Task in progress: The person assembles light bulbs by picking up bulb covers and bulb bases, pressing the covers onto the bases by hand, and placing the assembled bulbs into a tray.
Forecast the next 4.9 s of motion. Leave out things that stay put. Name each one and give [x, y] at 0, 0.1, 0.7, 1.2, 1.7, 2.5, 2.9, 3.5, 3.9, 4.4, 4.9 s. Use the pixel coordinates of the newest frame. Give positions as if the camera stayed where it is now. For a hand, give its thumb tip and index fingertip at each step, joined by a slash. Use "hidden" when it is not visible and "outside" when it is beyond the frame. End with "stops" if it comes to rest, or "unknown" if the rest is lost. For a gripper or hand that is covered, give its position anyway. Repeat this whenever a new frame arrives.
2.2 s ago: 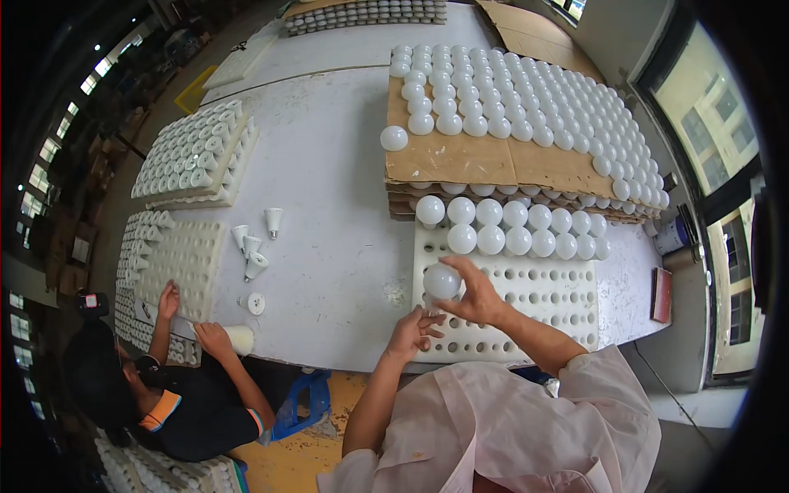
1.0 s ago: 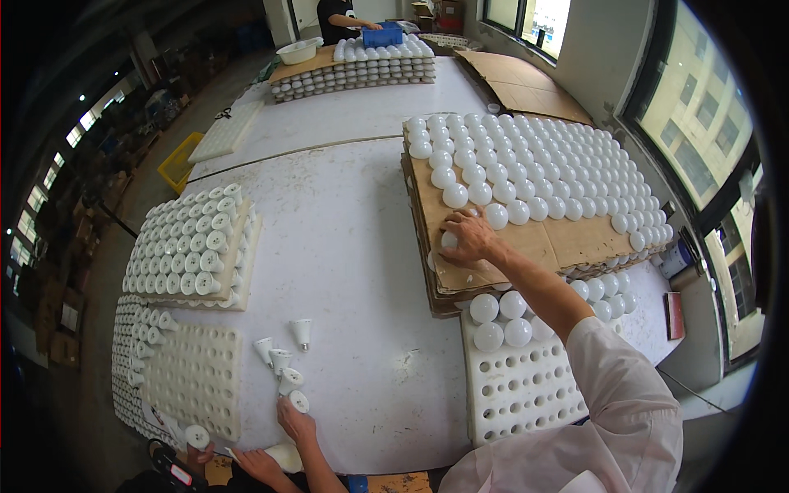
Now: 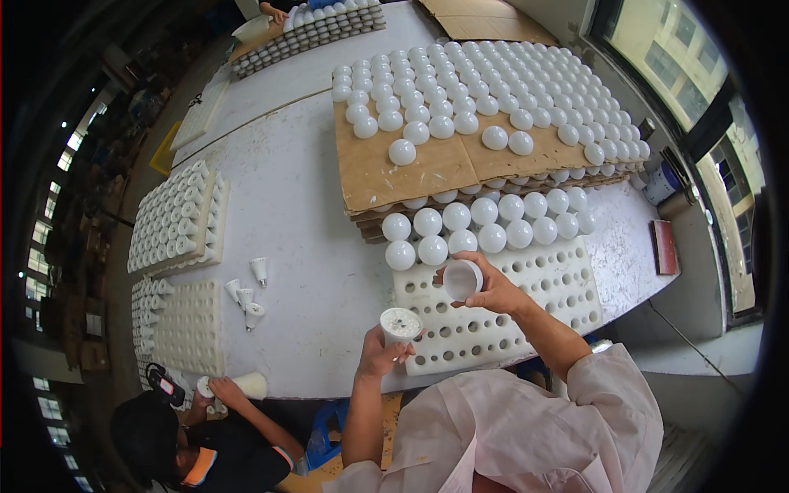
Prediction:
white dome bulb cover: [462, 280] [475, 300] [475, 335] [463, 350] [470, 355] [447, 348] [429, 336] [421, 307] [409, 312] stops
white conical bulb base: [399, 328] [429, 337] [459, 371] [449, 370] [452, 373] [417, 367] [387, 357] hidden hidden hidden hidden
white dome bulb cover: [402, 152] [402, 152] [402, 152] [402, 152] [402, 152] [402, 152] [402, 152] [402, 152] [402, 152] [411, 162] [475, 291]
white conical bulb base: hidden hidden hidden hidden hidden [256, 372] [256, 372] [256, 361] [271, 369] [301, 357] [365, 351]
left hand: [402, 344]/[408, 323] [421, 347]/[424, 326] [452, 366]/[448, 346] [455, 367]/[448, 357] [466, 367]/[459, 357] [448, 369]/[432, 347] [412, 347]/[407, 331] [276, 369]/[264, 360] [272, 376]/[268, 369] [304, 367]/[298, 356] [379, 360]/[374, 341]
right hand: [470, 300]/[455, 254] [472, 327]/[459, 275] [472, 365]/[452, 317] [465, 374]/[441, 331] [461, 369]/[453, 349] [447, 367]/[430, 322] [427, 362]/[418, 311] [429, 324]/[413, 290] [427, 223]/[426, 193] [409, 174]/[414, 143] [470, 315]/[468, 268]

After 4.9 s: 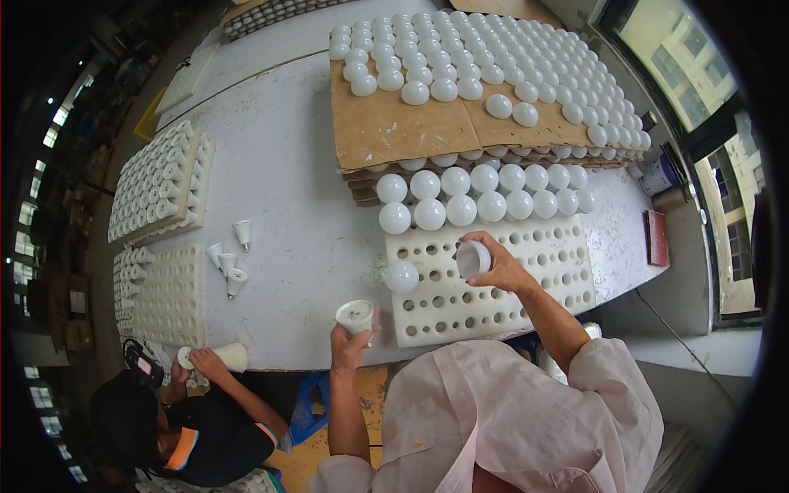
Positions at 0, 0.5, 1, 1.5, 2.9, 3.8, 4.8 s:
white dome bulb cover: [472, 259] [466, 306] [459, 318] [452, 329] [472, 297] [435, 272] [435, 272]
white conical bulb base: [355, 319] [444, 334] [444, 344] [436, 351] [456, 320] hidden hidden
white conical bulb base: hidden hidden hidden hidden [243, 300] [243, 301] [347, 323]
left hand: [367, 329]/[361, 309] [444, 337]/[439, 320] [447, 344]/[438, 328] [448, 348]/[438, 336] [432, 333]/[431, 328] [249, 313]/[237, 300] [342, 332]/[338, 312]
right hand: [465, 284]/[463, 235] [462, 337]/[444, 288] [457, 344]/[436, 299] [450, 350]/[433, 306] [461, 319]/[460, 284] [488, 215]/[494, 185] [522, 134]/[529, 117]

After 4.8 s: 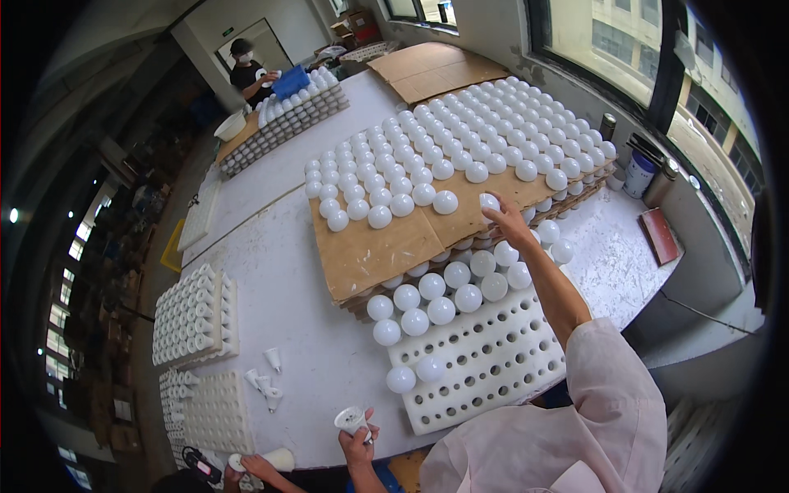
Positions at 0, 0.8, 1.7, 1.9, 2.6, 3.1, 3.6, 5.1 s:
white dome bulb cover: [489, 203] [470, 383] [453, 409] [465, 413] [471, 356] [460, 356] stops
white conical bulb base: [353, 423] [434, 415] [425, 424] [430, 430] [444, 373] hidden hidden hidden
white dome bulb cover: [445, 202] [445, 202] [445, 202] [445, 202] [445, 202] [445, 202] [445, 202] [460, 390]
white conical bulb base: hidden hidden hidden hidden [275, 415] [275, 415] [305, 412] [430, 409]
left hand: [363, 429]/[359, 413] [455, 416]/[452, 397] [458, 423]/[450, 412] [466, 426]/[458, 410] [424, 417]/[421, 408] [288, 427]/[271, 417] [316, 423]/[299, 413] [450, 417]/[446, 402]
right hand: [480, 218]/[485, 196] [477, 404]/[452, 370] [457, 424]/[430, 397] [463, 424]/[444, 409] [475, 368]/[467, 343] [475, 338]/[468, 317] [461, 221]/[467, 195] [466, 412]/[438, 380]

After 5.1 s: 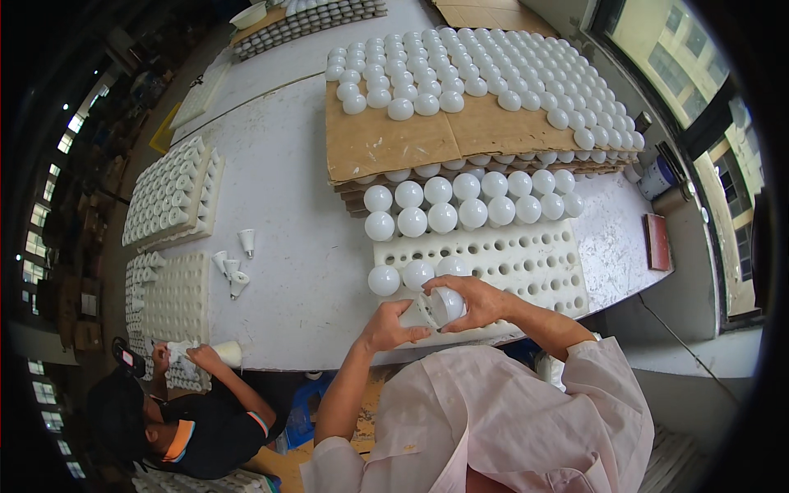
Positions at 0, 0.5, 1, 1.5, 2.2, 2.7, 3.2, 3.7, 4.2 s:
white dome bulb cover: [448, 304] [438, 320] [452, 326] [501, 265] [482, 268] stops
white conical bulb base: [417, 314] [415, 323] [429, 327] [484, 268] hidden hidden hidden hidden hidden
bunch of white bulb covers: hidden hidden hidden hidden [573, 127] [559, 128] [488, 130] [482, 133] hidden
left hand: [430, 332]/[428, 316] [432, 341]/[424, 319] [446, 342]/[434, 324] [396, 318]/[397, 316] [363, 335]/[357, 335] [356, 336]/[355, 339] [367, 330]/[368, 334] [367, 341]/[353, 339] [393, 368]/[374, 355]
right hand: [448, 332]/[427, 287] [439, 342]/[417, 303] [441, 342]/[432, 319] [490, 283]/[493, 252] [576, 161]/[596, 136] [552, 140]/[565, 123] [491, 138]/[500, 116] [453, 81]/[455, 60] [380, 89]/[381, 68]

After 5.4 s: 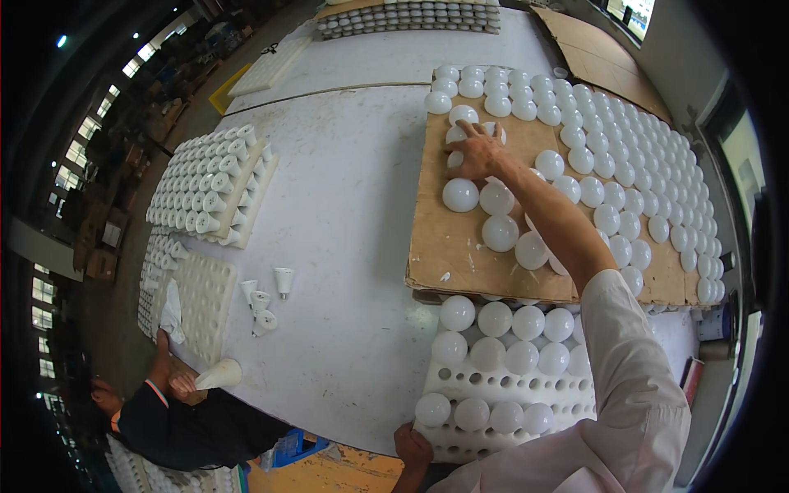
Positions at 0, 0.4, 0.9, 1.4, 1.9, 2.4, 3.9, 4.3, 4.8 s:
white dome bulb cover: hidden hidden hidden hidden hidden hidden hidden [619, 155] [683, 205]
bunch of white bulb covers: [470, 137] [484, 173] stops
bunch of white bulb covers: hidden hidden [659, 196] [663, 249] [682, 267] [682, 267] hidden hidden hidden
left hand: [417, 432]/[413, 426] [416, 426]/[414, 424] [400, 420]/[385, 409] [390, 424]/[388, 419] [379, 424]/[377, 419] [372, 427]/[369, 422] [227, 380]/[227, 381] [199, 357]/[199, 359] [397, 426]/[395, 421]
right hand: [452, 175]/[449, 151] [469, 223]/[460, 183] [632, 188]/[640, 163] [645, 237]/[648, 216] [681, 232]/[692, 210] [671, 252]/[677, 231] [623, 146]/[625, 125] [623, 179]/[620, 155] [680, 212]/[678, 187]

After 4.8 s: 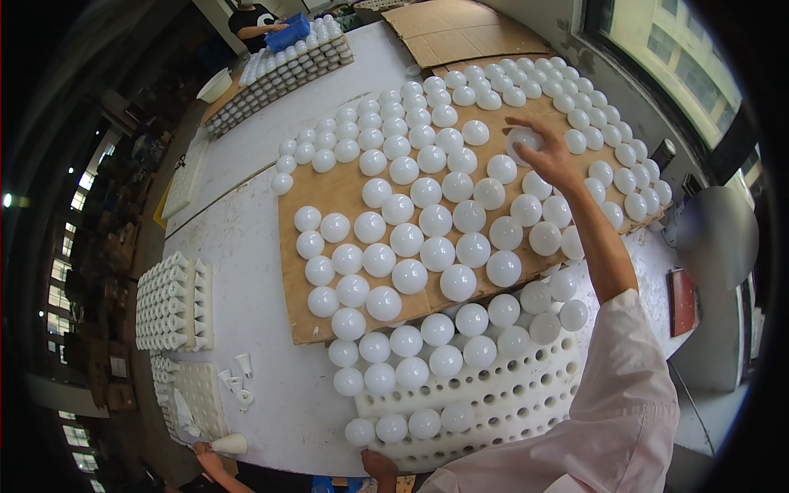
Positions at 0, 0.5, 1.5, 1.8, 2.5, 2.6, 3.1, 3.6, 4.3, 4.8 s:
white dome bulb cover: [524, 144] [534, 397] [498, 452] [452, 465] [435, 477] [435, 477] [433, 480] outside [581, 357] hidden
white conical bulb base: [244, 398] [244, 398] [250, 397] [266, 423] outside outside outside outside hidden hidden
left hand: [371, 452]/[371, 449] [376, 439]/[377, 439] [261, 404]/[250, 397] [283, 421]/[276, 406] outside/[414, 475] outside/[416, 475] outside/[418, 478] outside/[427, 487] [409, 461]/[411, 448] [315, 437]/[314, 429]
right hand: [521, 156]/[509, 129] [533, 394]/[531, 386] [495, 465]/[513, 428] [443, 485]/[464, 435] outside/[418, 464] outside/[418, 465] outside/[412, 463] outside/[418, 490] [570, 366]/[589, 336] [504, 266]/[514, 228]

